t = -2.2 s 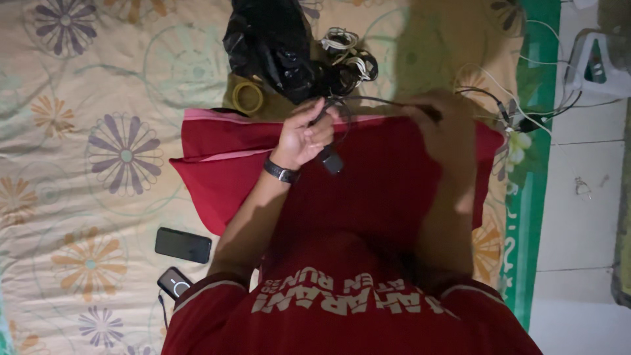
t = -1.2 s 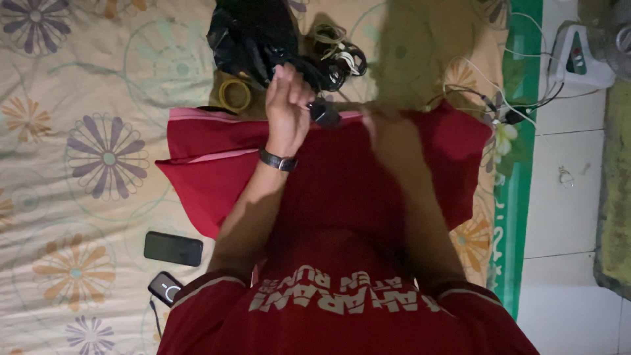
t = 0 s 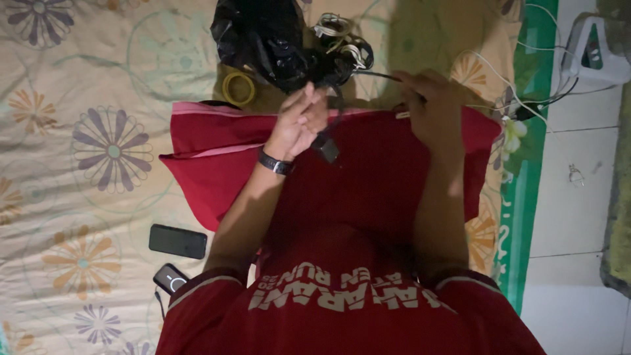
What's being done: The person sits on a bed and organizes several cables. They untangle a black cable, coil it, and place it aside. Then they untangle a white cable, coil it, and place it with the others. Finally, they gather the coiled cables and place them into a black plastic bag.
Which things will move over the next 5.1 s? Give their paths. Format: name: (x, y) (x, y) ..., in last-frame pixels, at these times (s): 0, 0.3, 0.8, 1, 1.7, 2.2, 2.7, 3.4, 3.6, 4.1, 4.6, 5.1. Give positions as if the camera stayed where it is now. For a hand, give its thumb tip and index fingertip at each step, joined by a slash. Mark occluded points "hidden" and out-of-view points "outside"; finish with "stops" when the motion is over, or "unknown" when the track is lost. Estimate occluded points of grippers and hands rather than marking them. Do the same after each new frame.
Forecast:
black charger cable with plug and white tie: (327, 113) (318, 99) (349, 106) (348, 117) (343, 118) (344, 126) (312, 100) (324, 99) (322, 99) (360, 121) (349, 127) (350, 142)
left hand: (305, 84)/(312, 100) (310, 83)/(326, 94) (347, 115)/(352, 116) (340, 106)/(349, 122) (323, 96)/(323, 117) (321, 99)/(327, 125) (274, 77)/(282, 97) (289, 81)/(303, 103) (297, 84)/(311, 104) (349, 114)/(354, 136) (337, 106)/(339, 128) (345, 118)/(348, 135)
right hand: (402, 87)/(396, 75) (362, 117)/(361, 115) (349, 132)/(355, 127) (367, 127)/(368, 103) (353, 125)/(363, 100) (365, 110)/(363, 109) (396, 123)/(390, 107) (369, 146)/(364, 139) (364, 148)/(368, 143) (376, 103)/(366, 109) (398, 109)/(405, 91) (377, 107)/(372, 104)

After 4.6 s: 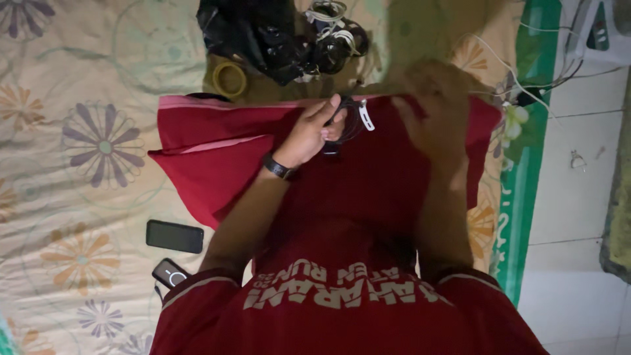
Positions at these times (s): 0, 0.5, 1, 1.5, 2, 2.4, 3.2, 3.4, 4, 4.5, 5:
black charger cable with plug and white tie: (345, 118) (347, 134) (347, 124) (351, 120) (348, 123) (348, 127) (352, 122) (351, 126) (336, 109) (341, 111) (345, 116)
left hand: (333, 96)/(335, 119) (341, 108)/(345, 126) (333, 103)/(347, 112) (341, 104)/(359, 107) (340, 103)/(343, 123) (338, 102)/(347, 125) (337, 95)/(347, 123) (338, 95)/(347, 113) (318, 84)/(332, 87) (321, 91)/(336, 97) (335, 92)/(340, 106)
right hand: (396, 99)/(404, 80) (374, 97)/(369, 94) (365, 107)/(353, 94) (363, 107)/(359, 98) (382, 105)/(369, 100) (378, 109)/(380, 99) (364, 99)/(364, 97) (363, 113)/(362, 118) (360, 126)/(358, 128) (347, 127)/(352, 118) (386, 127)/(391, 109)

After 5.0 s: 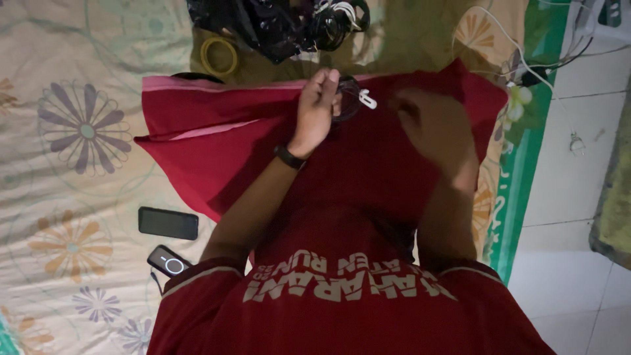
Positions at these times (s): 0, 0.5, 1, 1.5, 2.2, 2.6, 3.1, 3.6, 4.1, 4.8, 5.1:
black charger cable with plug and white tie: (345, 99) (355, 103) (355, 94) (346, 103) (340, 104) (351, 93) (339, 98) (342, 100) (334, 101) (337, 81) (370, 55)
left hand: (334, 73)/(339, 88) (345, 82)/(350, 90) (329, 83)/(350, 73) (327, 89)/(345, 76) (323, 83)/(337, 71) (335, 81)/(344, 64) (327, 78)/(329, 63) (337, 84)/(338, 72) (333, 81)/(337, 72) (318, 59)/(325, 44) (301, 46)/(311, 34)
right hand: (390, 111)/(395, 91) (357, 108)/(361, 105) (370, 84)/(369, 95) (350, 105)/(350, 114) (358, 100)/(363, 88) (373, 84)/(372, 79) (359, 94)/(351, 91) (345, 99)/(342, 92) (344, 106)/(339, 105) (345, 98)/(340, 88) (372, 74)/(382, 61)

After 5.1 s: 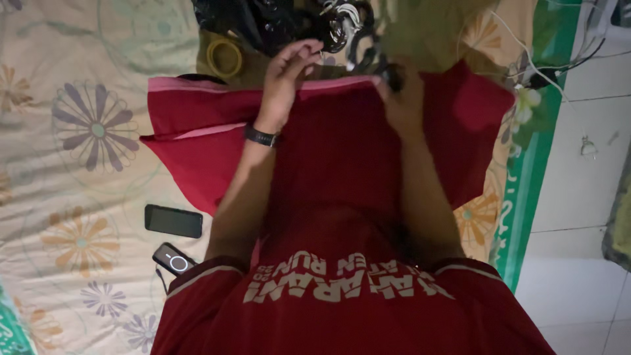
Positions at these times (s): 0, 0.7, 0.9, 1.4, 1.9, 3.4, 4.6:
black charger cable with plug and white tie: (375, 59) outside (436, 3) stops
white cable with black-taped end: (529, 62) (529, 62) (529, 62) (529, 62) (545, 74) (601, 42) (484, 51)
left hand: (305, 52)/(315, 40) (331, 101)/(324, 102) (342, 95)/(342, 85) (418, 76)/(423, 65) (486, 64)/(490, 57) (555, 68)/(537, 64) (402, 69)/(405, 89)
right hand: (376, 78)/(386, 66) (402, 23)/(425, 1) (421, 39)/(437, 17) (528, 70)/(534, 63) (553, 89)/(566, 96) (556, 91)/(588, 67) (421, 82)/(422, 85)

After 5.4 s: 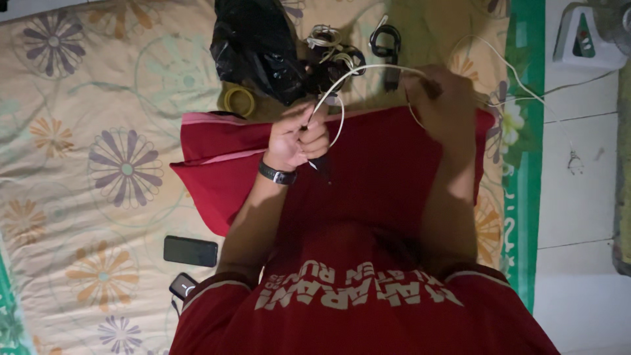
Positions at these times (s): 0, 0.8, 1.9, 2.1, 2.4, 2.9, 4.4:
white cable with black-taped end: (370, 69) (390, 171) (403, 164) (403, 165) (400, 164) (396, 164) (396, 171)
left hand: (308, 107)/(307, 125) (329, 126)/(333, 152) (336, 133)/(343, 144) (333, 131)/(340, 143) (334, 130)/(339, 144) (335, 130)/(339, 144) (373, 145)/(377, 133)
right hand: (412, 85)/(410, 77) (365, 141)/(364, 89) (389, 124)/(390, 117) (389, 127)/(390, 122) (387, 130)/(389, 122) (386, 132)/(389, 127) (387, 135)/(385, 131)

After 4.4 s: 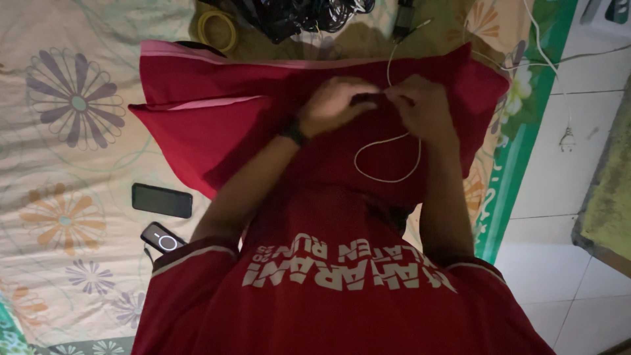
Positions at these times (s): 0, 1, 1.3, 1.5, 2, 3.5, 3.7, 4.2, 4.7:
white cable with black-taped end: (396, 138) (398, 143) (405, 130) (407, 125) (406, 111) (378, 135) (374, 132) (379, 142) (378, 144)
left hand: (374, 105)/(379, 90) (364, 97)/(371, 94) (348, 87)/(358, 87) (356, 95)/(372, 97) (359, 60)/(391, 65) (367, 83)/(375, 74) (361, 79)/(367, 71) (361, 87)/(368, 84) (357, 89)/(360, 84)
right hand: (392, 95)/(390, 89) (395, 96)/(394, 91) (418, 73)/(419, 69) (428, 56)/(431, 55) (432, 29)/(435, 27) (364, 110)/(364, 113) (369, 92)/(373, 71) (369, 90)/(379, 74) (361, 94)/(367, 94)

